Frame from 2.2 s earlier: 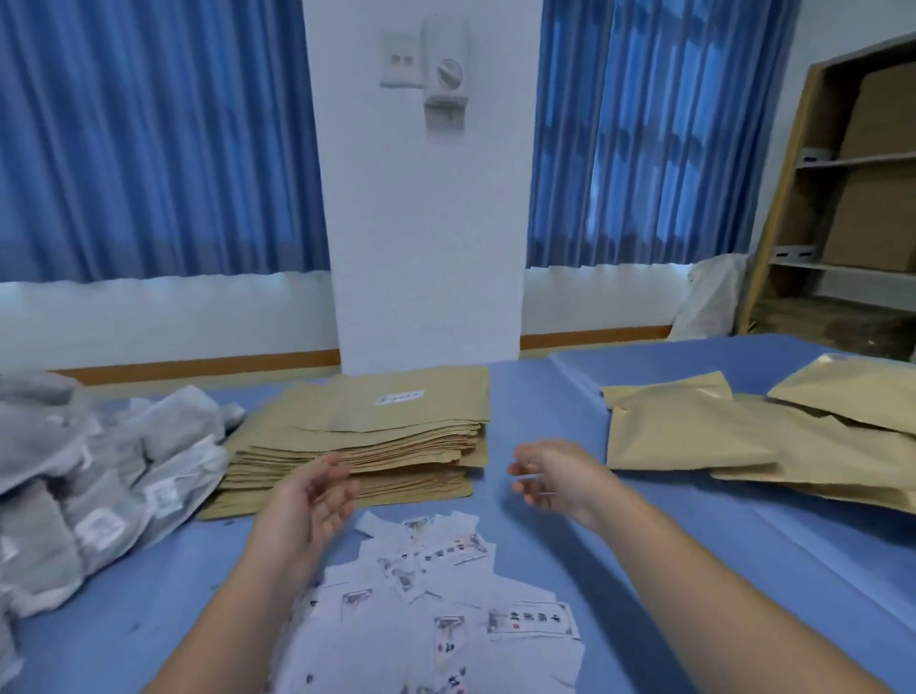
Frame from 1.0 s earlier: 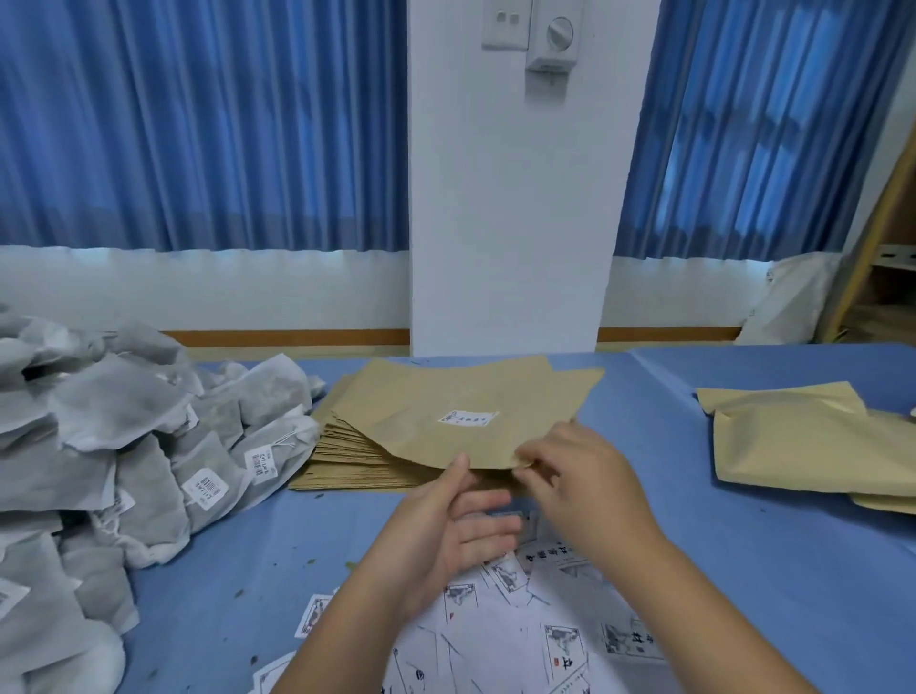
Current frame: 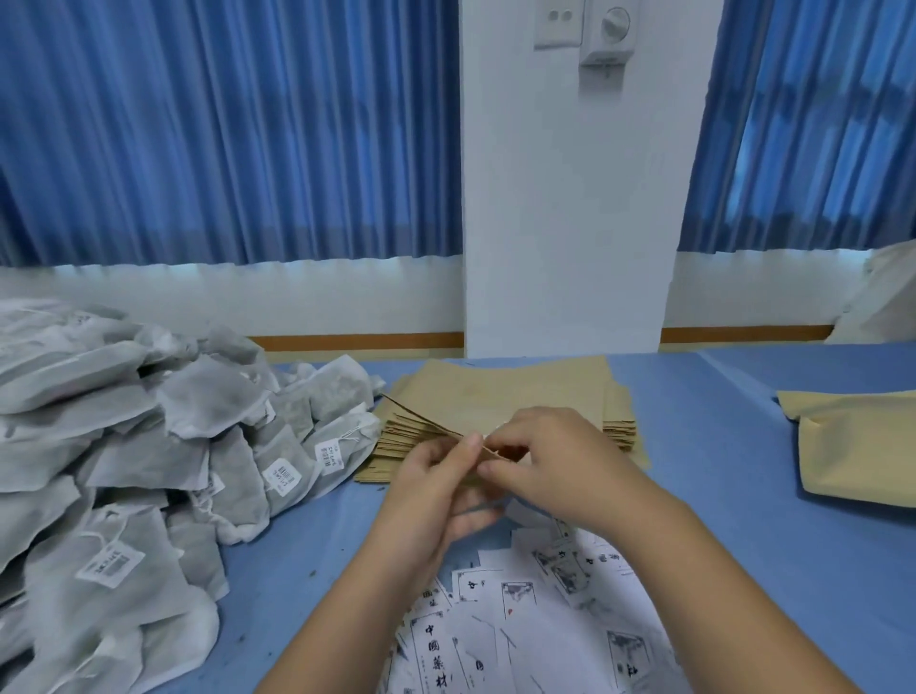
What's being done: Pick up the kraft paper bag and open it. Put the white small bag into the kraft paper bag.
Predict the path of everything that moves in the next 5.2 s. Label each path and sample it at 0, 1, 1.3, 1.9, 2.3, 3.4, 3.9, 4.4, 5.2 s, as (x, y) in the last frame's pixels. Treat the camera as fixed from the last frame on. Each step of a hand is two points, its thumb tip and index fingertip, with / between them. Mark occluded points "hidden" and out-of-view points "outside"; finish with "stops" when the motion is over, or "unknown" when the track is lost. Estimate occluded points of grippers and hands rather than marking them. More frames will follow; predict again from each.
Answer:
kraft paper bag: (465, 424) (459, 437) (470, 448) (450, 440) (447, 422) (444, 456) (469, 443) (444, 443) (428, 420)
left hand: (481, 436)/(486, 448) (454, 441)/(471, 454) (463, 456)/(473, 461) (468, 453)/(484, 453) (458, 466)/(486, 455) (434, 496)/(436, 497) (463, 444)/(427, 479) (489, 508)/(490, 466) (445, 500)/(462, 479)
right hand: (476, 462)/(483, 460) (463, 457)/(474, 454) (481, 442)/(488, 453) (474, 434)/(480, 446) (469, 431)/(474, 445) (502, 408)/(488, 397) (481, 434)/(471, 429) (479, 427)/(451, 422) (494, 399)/(483, 404)

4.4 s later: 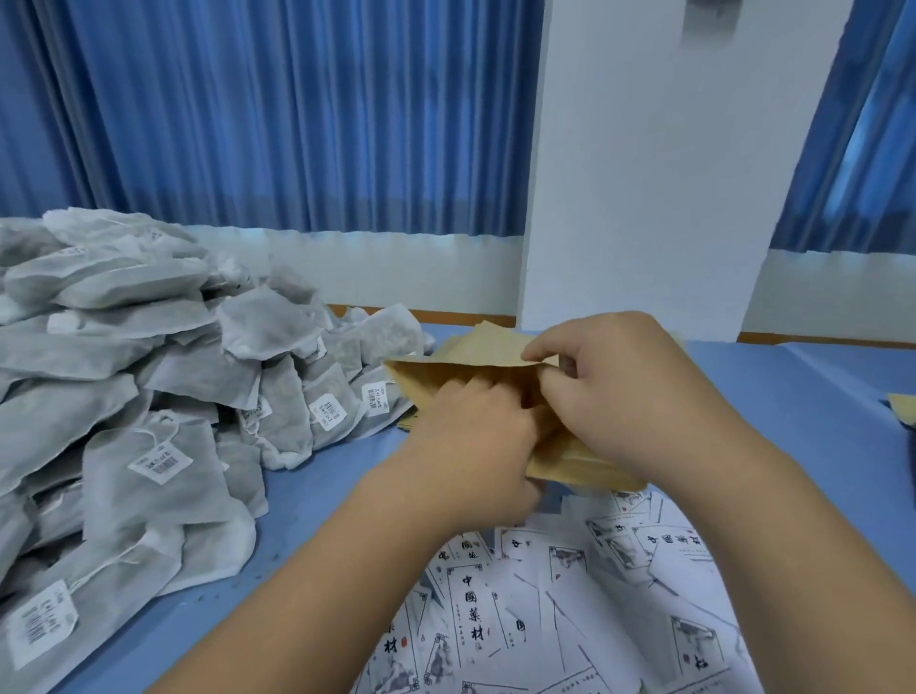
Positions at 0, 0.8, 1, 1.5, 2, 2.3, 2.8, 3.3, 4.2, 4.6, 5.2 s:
kraft paper bag: (504, 384) (487, 356) (500, 357) (518, 374) (525, 368) (527, 372) (529, 375) (557, 371) (574, 382) (540, 378) (526, 386)
bunch of white sachets: (352, 405) (352, 405) (352, 405) (373, 393) (386, 361) (390, 368) (416, 352) (531, 398) (543, 393) (550, 375) (533, 386)
left hand: (549, 459)/(552, 415) (498, 446)/(519, 426) (504, 431)/(509, 398) (343, 410)/(340, 390) (404, 390)/(398, 351) (404, 420)/(389, 352) (418, 390)/(423, 325) (523, 411)/(518, 366) (543, 435)/(523, 339) (532, 385)/(525, 382) (323, 425)/(289, 401)
right hand: (549, 363)/(516, 357) (571, 330)/(557, 336) (550, 317)/(524, 313) (552, 333)/(528, 325) (560, 334)/(532, 321) (569, 338)/(535, 326) (566, 349)/(533, 339) (571, 341)/(539, 337) (575, 327)/(546, 321) (562, 327)/(532, 325) (564, 330)/(535, 324)

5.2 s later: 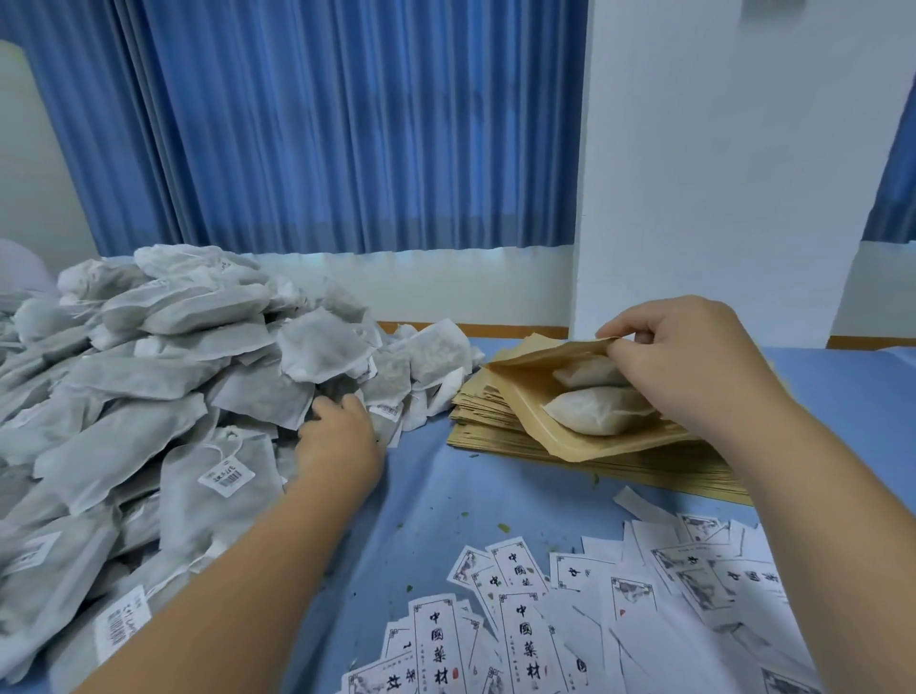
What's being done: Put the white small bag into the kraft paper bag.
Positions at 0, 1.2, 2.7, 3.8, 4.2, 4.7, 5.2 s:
kraft paper bag: (580, 401) (561, 405) (587, 375) (572, 405) (567, 407) (566, 409) (622, 424)
bunch of white sachets: (323, 348) (334, 352) (623, 403) (611, 416) stops
white sachet with tag: hidden hidden (350, 363) (390, 368) (360, 364) (435, 363) (578, 425)
left hand: (375, 441)/(343, 417) (314, 347)/(321, 319) (621, 414)/(600, 419) (389, 355)/(394, 340) (336, 359)/(344, 359) (400, 305)/(406, 318) (567, 383)/(564, 386)
right hand: (620, 340)/(587, 335) (597, 365)/(565, 360) (613, 333)/(582, 330) (610, 341)/(580, 332) stops

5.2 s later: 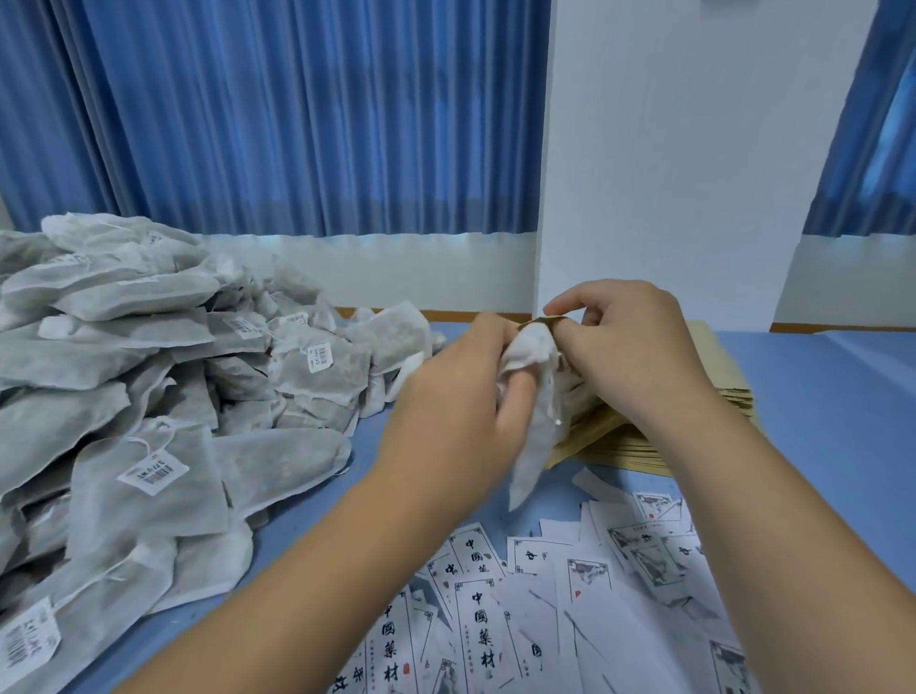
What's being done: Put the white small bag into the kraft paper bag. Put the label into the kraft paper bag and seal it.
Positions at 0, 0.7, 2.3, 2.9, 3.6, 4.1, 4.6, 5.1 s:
kraft paper bag: (580, 405) (571, 416) (526, 393) (536, 393) (549, 391) (520, 383) (463, 406) (452, 397)
white sachet with tag: (534, 405) (536, 385) (555, 412) (517, 397) (517, 397) (517, 397) hidden hidden
white printed paper label: hidden hidden hidden (508, 544) (531, 434) (538, 450) hidden hidden
left hand: (524, 363)/(521, 366) (531, 384)/(538, 353) (544, 384)/(551, 381) (544, 546)/(528, 520) (511, 423)/(524, 426) (522, 461)/(533, 466) (488, 469)/(483, 478) (476, 470)/(491, 434)
right hand: (565, 325)/(537, 314) (554, 321)/(524, 311) (550, 312)/(514, 303) (580, 315)/(543, 306) (578, 315)/(542, 303) (553, 313)/(519, 305) (473, 328)/(432, 336) (483, 317)/(451, 323)

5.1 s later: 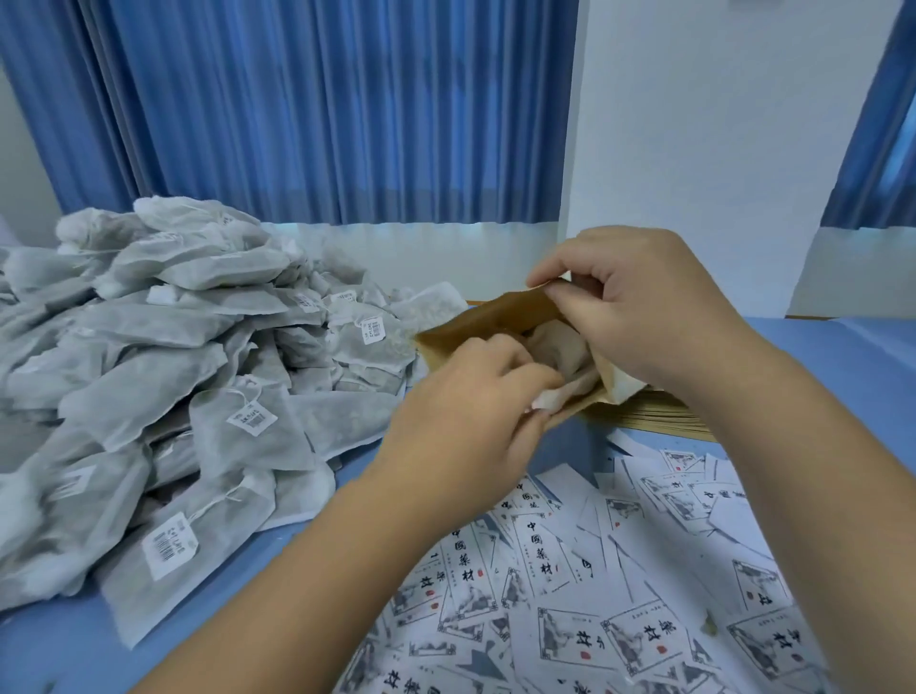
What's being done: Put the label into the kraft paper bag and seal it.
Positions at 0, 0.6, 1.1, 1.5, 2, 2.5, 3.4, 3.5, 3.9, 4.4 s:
kraft paper bag: (522, 351) (572, 573) (545, 544) (551, 539) (543, 536) (556, 529) (552, 540) (552, 536) stops
left hand: (543, 409)/(554, 382) (417, 548)/(516, 465) (448, 691)/(489, 566) (389, 637)/(441, 591) (476, 656)/(495, 627) (496, 691)/(533, 650) outside/(526, 662) (540, 684)/(521, 663) (554, 668)/(534, 676) (435, 657)/(436, 656)
right hand: (550, 284)/(522, 289) (602, 492)/(573, 447) outside/(528, 605) outside/(518, 623) (594, 690)/(515, 623) outside/(530, 640) (618, 659)/(636, 686) (624, 657)/(638, 687) outside (630, 624)/(606, 616)

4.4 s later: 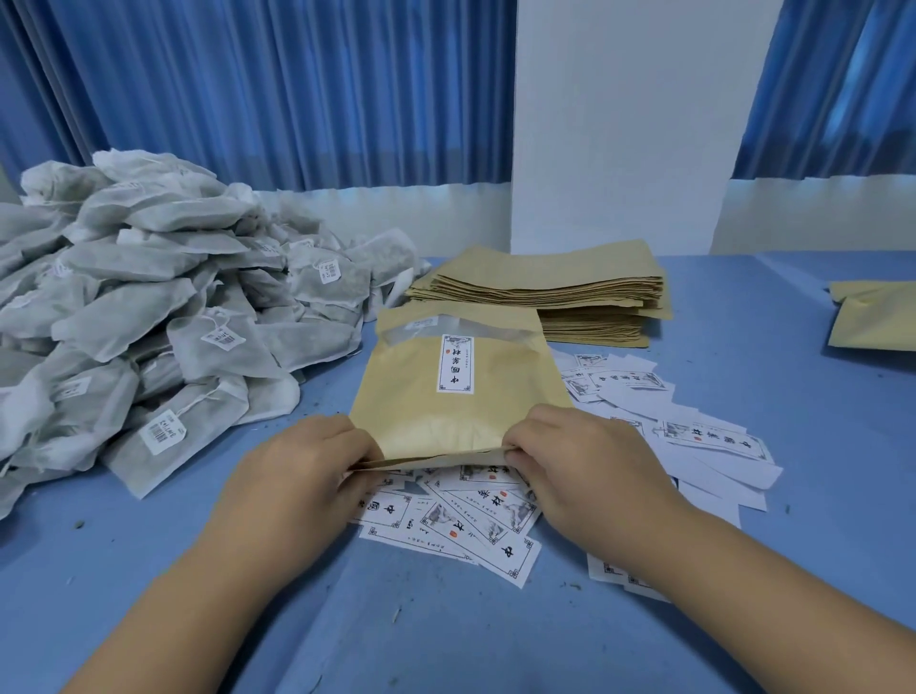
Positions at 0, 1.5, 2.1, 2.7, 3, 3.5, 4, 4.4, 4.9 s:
kraft paper bag: (458, 386) (454, 397) (441, 397) (439, 399) (439, 398) (452, 387) (456, 387) (486, 346) (692, 323)
left hand: (374, 482)/(373, 477) (391, 487)/(404, 465) (403, 482)/(410, 474) (426, 478)/(425, 483) (431, 474)/(431, 478) (390, 473)/(388, 462) (350, 475)/(357, 452) (354, 428)/(357, 411) (634, 375)/(628, 372)
right hand: (506, 437)/(497, 443) (533, 469)/(528, 473) (532, 457)/(523, 460) (500, 469)/(506, 479) (491, 461)/(498, 478) (506, 441)/(502, 439) (517, 427)/(508, 371) (567, 405)/(555, 358) (785, 402)/(791, 333)

